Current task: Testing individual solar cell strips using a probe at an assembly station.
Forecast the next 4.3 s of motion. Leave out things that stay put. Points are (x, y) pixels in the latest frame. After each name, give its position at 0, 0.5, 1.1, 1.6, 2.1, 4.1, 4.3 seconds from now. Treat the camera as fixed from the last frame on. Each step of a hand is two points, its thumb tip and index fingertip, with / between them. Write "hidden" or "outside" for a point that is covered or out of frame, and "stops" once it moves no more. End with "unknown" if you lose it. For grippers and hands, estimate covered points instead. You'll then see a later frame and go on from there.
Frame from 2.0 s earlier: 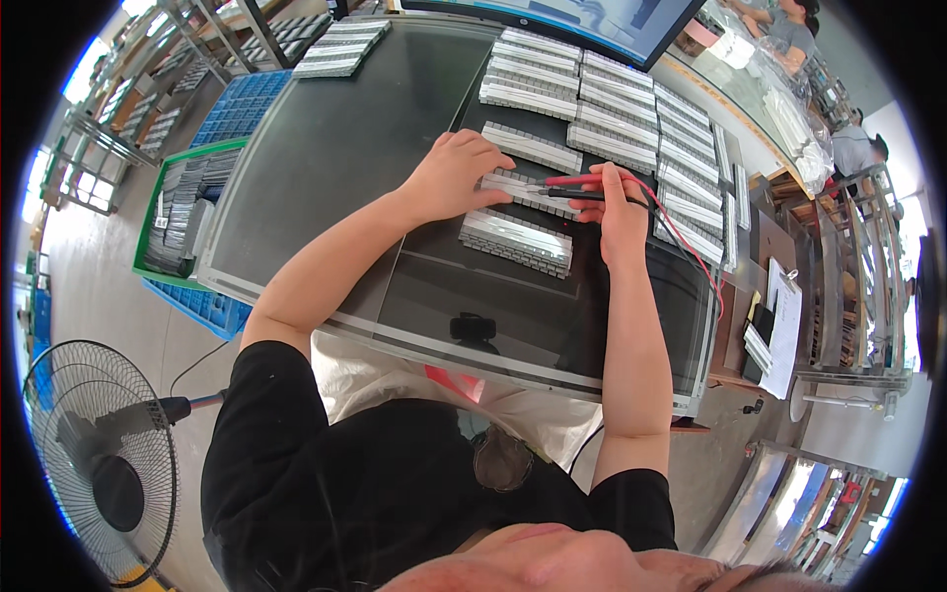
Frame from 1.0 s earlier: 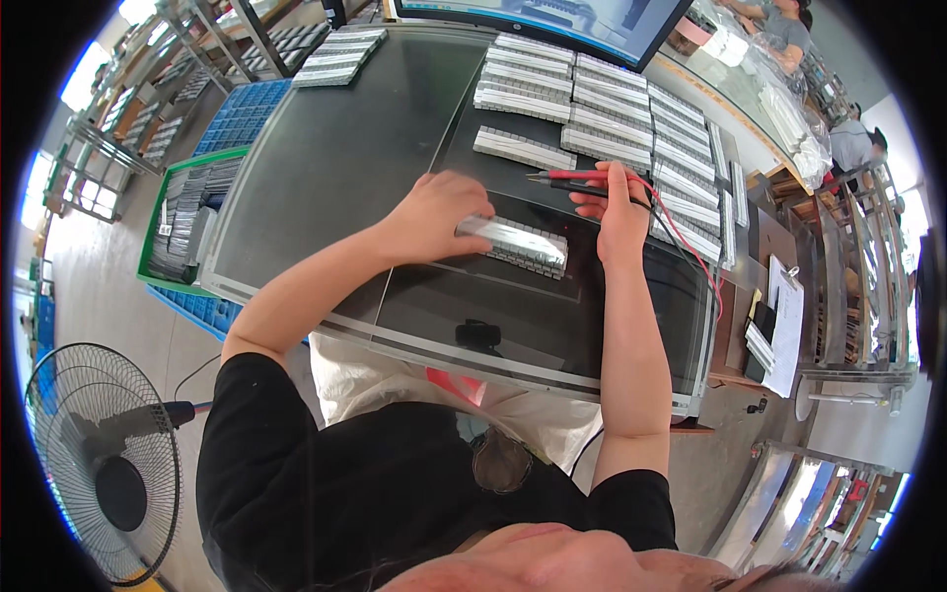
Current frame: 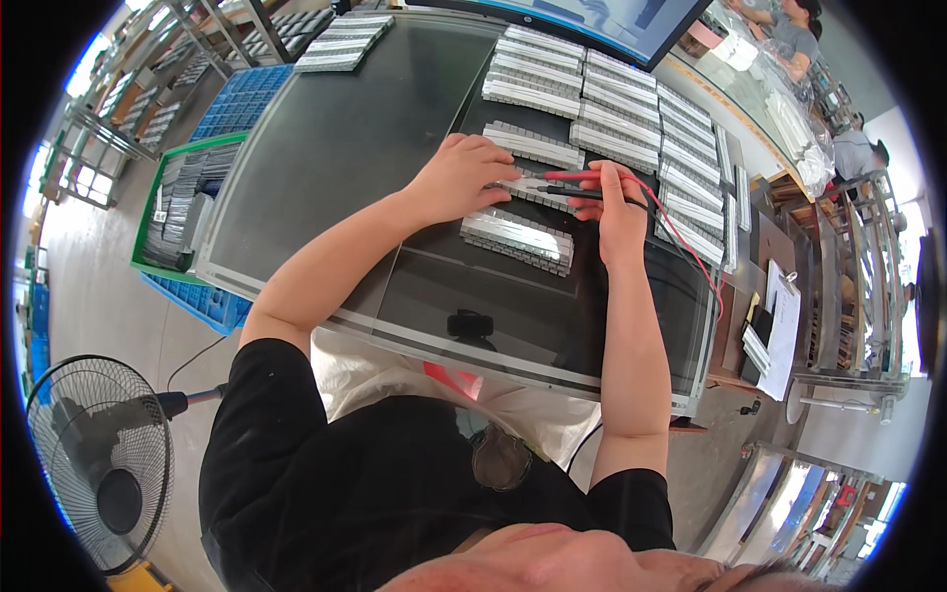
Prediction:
silver solar cell strip: (533, 189) (530, 188) (519, 231) (519, 231) (519, 231) hidden hidden
silver solar cell strip: (534, 145) (534, 145) (534, 145) (534, 151) (530, 185) (517, 230) (517, 230)
silver solar cell strip: hidden hidden hidden hidden (532, 151) (524, 146) (527, 187)
left hand: (502, 196)/(514, 176) (500, 195)/(510, 177) (502, 177)/(514, 144) (506, 158)/(518, 130) (502, 188)/(516, 161) (504, 150)/(507, 122) (505, 190)/(514, 159)

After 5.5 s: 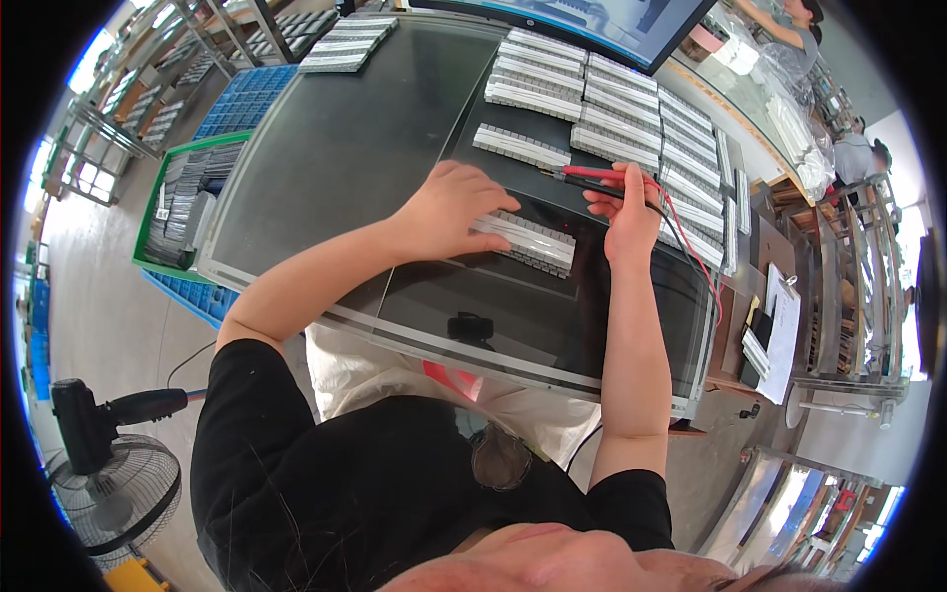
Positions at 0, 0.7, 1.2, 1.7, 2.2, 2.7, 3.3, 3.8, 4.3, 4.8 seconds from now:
red and black test probes: (598, 179) (599, 181) (584, 184) (577, 183) (585, 180) (594, 176) (586, 182) (587, 184) (600, 176) (599, 176)
silver solar cell strip: (521, 147) (526, 153) (526, 181) (523, 184) (522, 184) (522, 235) (521, 238) (521, 238) (521, 238) hidden
silver solar cell strip: hidden hidden (523, 148) (523, 148) (523, 148) (523, 148) (531, 178) (535, 183) (533, 186) (529, 239)
left hand: (498, 239)/(509, 207) (501, 157)/(513, 135) (502, 188)/(512, 155) (497, 193)/(503, 161) (496, 190)/(501, 161) (495, 231)/(501, 195) (513, 210)/(514, 181) (509, 205)/(517, 176) (514, 194)/(518, 167) (510, 253)/(517, 212)
right hand: (635, 167)/(615, 168) (633, 166)/(613, 168) (611, 168)/(594, 168) (603, 168)/(586, 168) (618, 168)/(598, 167) (631, 167)/(611, 165) (612, 166)/(596, 167) (613, 167)/(597, 169) (633, 167)/(614, 166) (635, 166)/(615, 164)

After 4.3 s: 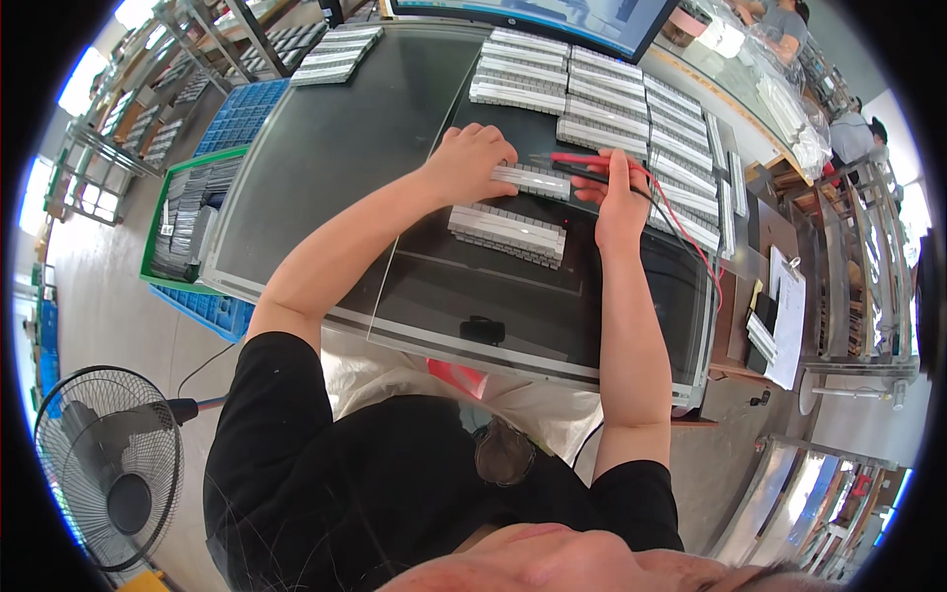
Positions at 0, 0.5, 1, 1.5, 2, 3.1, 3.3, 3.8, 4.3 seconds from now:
red and black test probes: (589, 166) (587, 165) (585, 165) (570, 173) hidden (523, 198) stops
silver solar cell strip: (522, 179) (519, 231) hidden hidden hidden hidden hidden hidden hidden
stack of silver solar cell strips: (507, 235) (507, 235) (514, 242) (513, 249) (513, 252) (493, 259) (491, 263) (365, 196) (322, 187)
left hand: (506, 189)/(508, 162) (503, 246)/(508, 206) (497, 258)/(503, 218) (497, 263)/(500, 227) (497, 273)/(509, 231) (482, 268)/(504, 230) (481, 271)/(509, 231) (365, 202)/(380, 160) (323, 192)/(335, 167)
right hand: (620, 154)/(602, 155) (622, 153)/(603, 153) (619, 152)/(599, 153) (598, 153)/(580, 155) unknown

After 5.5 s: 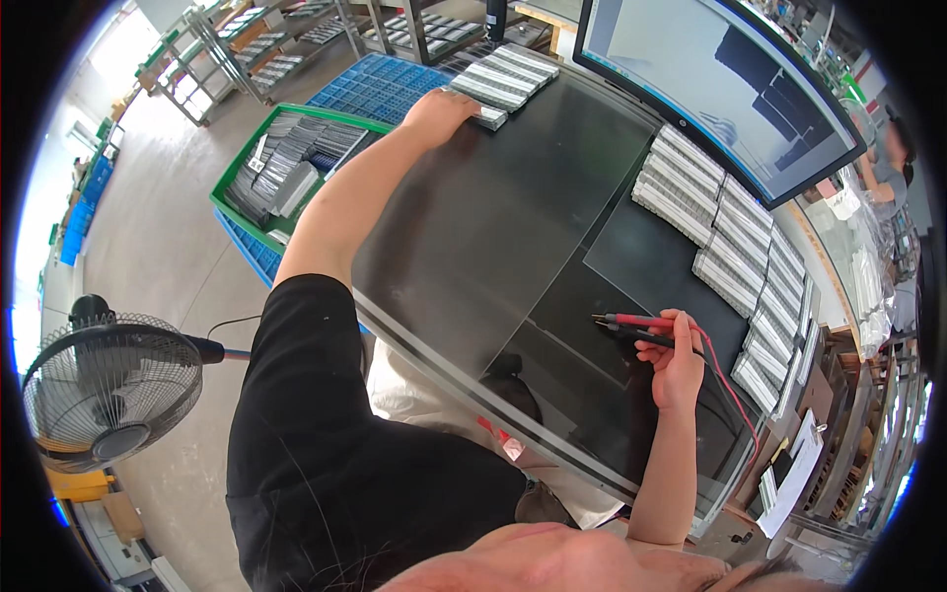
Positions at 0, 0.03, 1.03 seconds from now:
stack of silver solar cell strips: (471, 108) (469, 108) (502, 113)
left hand: (456, 116)/(473, 110) (456, 115)/(474, 109) (640, 277)/(657, 265)
right hand: (686, 315)/(666, 314) (686, 315)/(666, 313) (659, 319)/(639, 324)

